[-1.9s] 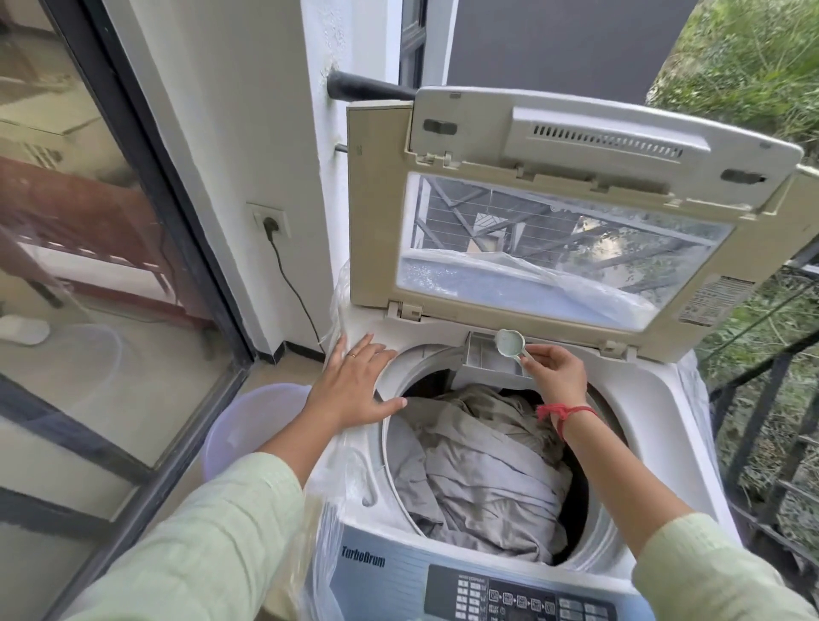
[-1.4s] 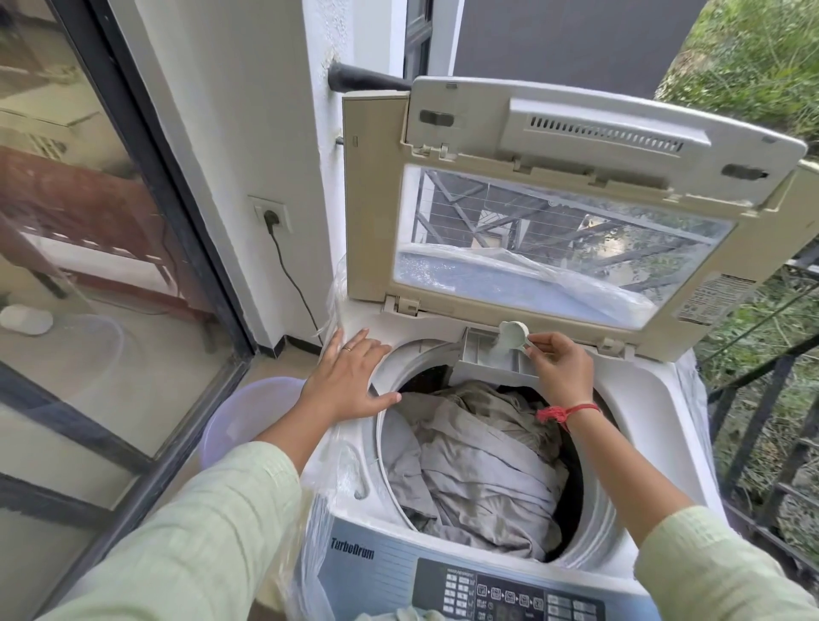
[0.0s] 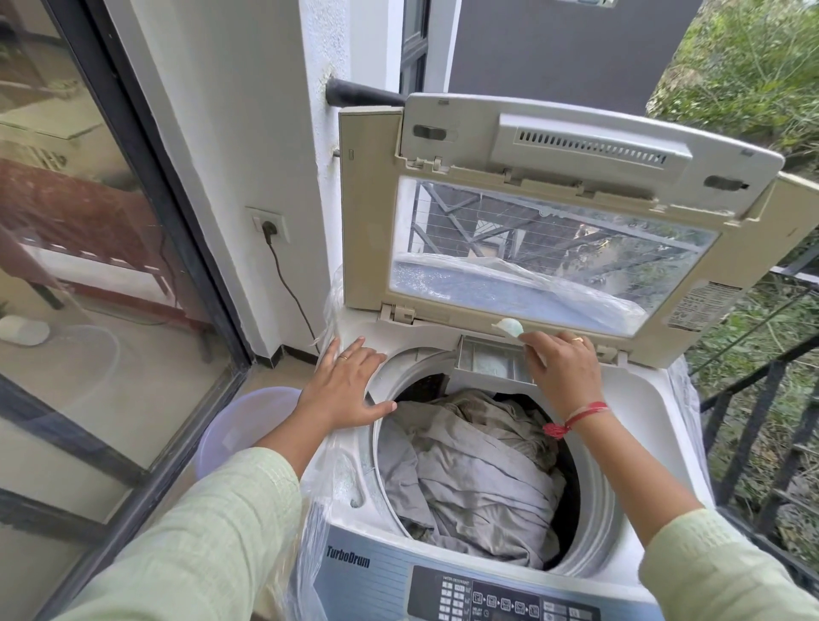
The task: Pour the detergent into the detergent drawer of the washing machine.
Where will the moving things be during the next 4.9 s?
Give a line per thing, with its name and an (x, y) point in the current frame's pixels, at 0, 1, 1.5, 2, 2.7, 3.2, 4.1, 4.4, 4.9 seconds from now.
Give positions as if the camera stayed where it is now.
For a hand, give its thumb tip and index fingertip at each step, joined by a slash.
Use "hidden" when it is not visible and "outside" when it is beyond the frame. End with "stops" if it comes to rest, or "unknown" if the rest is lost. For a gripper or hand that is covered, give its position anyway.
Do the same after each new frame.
small pale green detergent scoop: (512, 329) (527, 349) (559, 432) (566, 387) (571, 362) (563, 349) (510, 423) (390, 576) hidden
left hand: (397, 402)/(385, 351) (398, 402)/(385, 349) (387, 404)/(377, 360) (462, 412)/(467, 353) (463, 425)/(466, 360) (478, 394)/(473, 338) (415, 428)/(401, 375) outside/(245, 564) unknown
right hand: (532, 344)/(525, 341) (543, 360)/(538, 351) (547, 432)/(533, 423) (550, 389)/(542, 380) (575, 357)/(557, 359) (558, 340)/(551, 343) (493, 434)/(483, 434) (386, 584)/(378, 581) unknown

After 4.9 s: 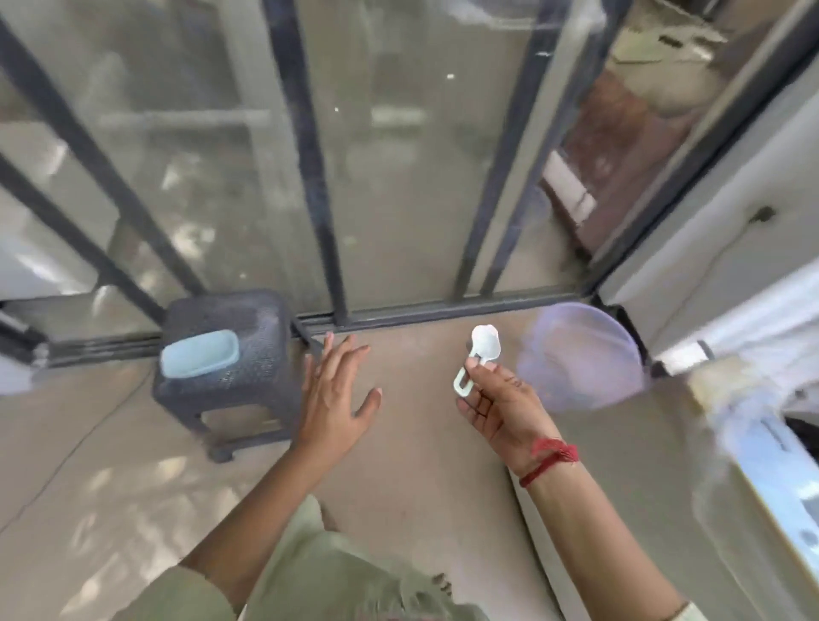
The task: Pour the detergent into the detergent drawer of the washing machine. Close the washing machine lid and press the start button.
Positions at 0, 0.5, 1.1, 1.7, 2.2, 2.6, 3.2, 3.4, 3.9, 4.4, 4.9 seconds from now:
small pale green detergent scoop: (479, 353) (206, 337) (177, 347) (192, 353) (192, 353) hidden hidden hidden hidden hidden hidden
left hand: (365, 386)/(356, 350) (130, 367)/(118, 349) (138, 406)/(117, 388) (151, 397)/(133, 377) (254, 344)/(256, 317) (483, 367)/(495, 337) outside outside outside outside outside
right hand: (450, 363)/(465, 367) (205, 358)/(202, 352) (191, 338)/(192, 341) (203, 343)/(207, 334) (307, 341)/(308, 328) (554, 398)/(569, 379) outside outside outside outside outside

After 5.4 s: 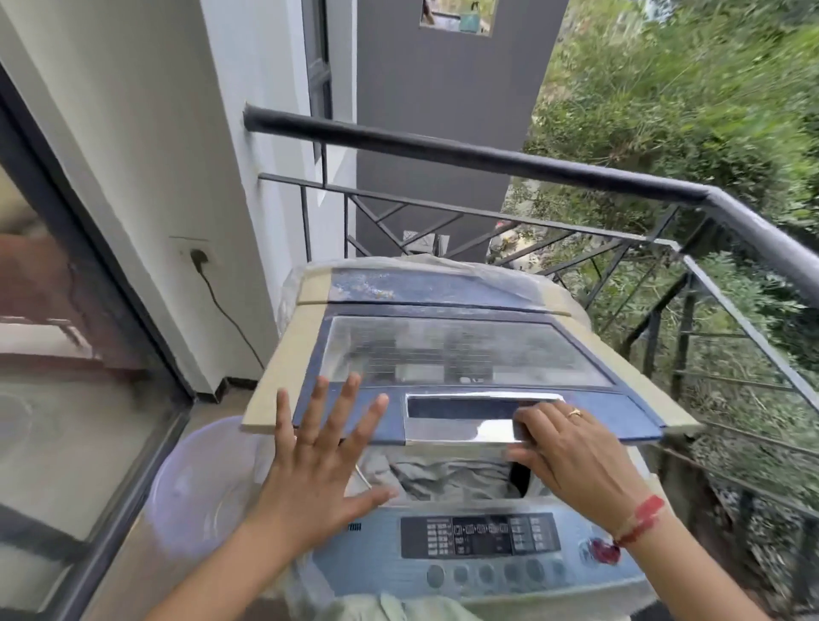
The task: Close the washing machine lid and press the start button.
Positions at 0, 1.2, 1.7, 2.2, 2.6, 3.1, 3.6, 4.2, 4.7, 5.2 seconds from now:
folding washing machine lid with window: (461, 357) (457, 398) stops
left hand: (399, 484)/(380, 396) (449, 615)/(405, 474) outside/(412, 478) outside/(413, 477) outside/(413, 478) (437, 618)/(413, 478) (439, 614)/(411, 478) (433, 615)/(412, 477) stops
right hand: (505, 443)/(522, 434) (538, 614)/(563, 540) (612, 605)/(613, 527) (619, 611)/(605, 528) outside/(606, 530) outside/(447, 586) outside/(440, 573) outside/(504, 576) outside/(505, 564) outside/(537, 566)

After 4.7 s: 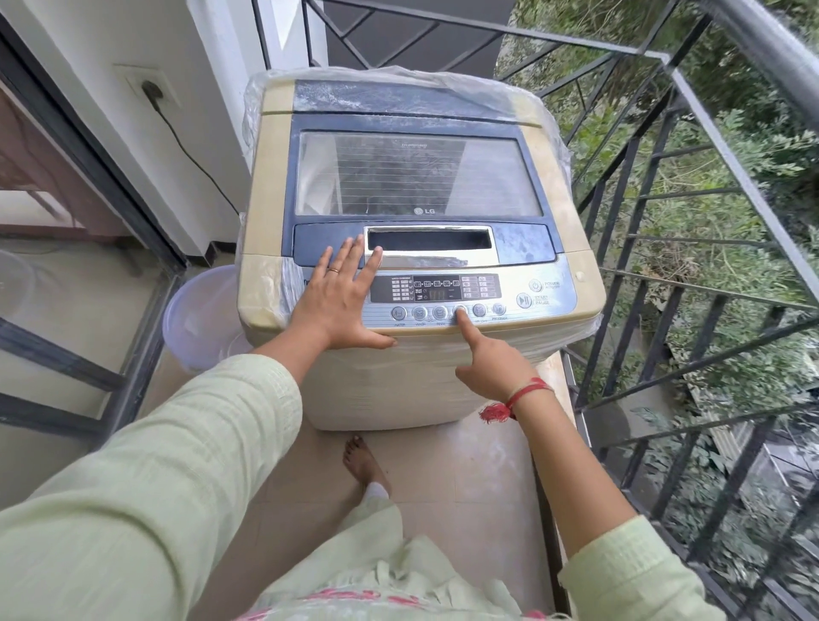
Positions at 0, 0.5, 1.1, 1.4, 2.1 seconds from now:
right hand: (468, 365)/(455, 303) (494, 368)/(480, 302) (528, 360)/(523, 295) (533, 356)/(520, 293) (449, 372)/(458, 363)

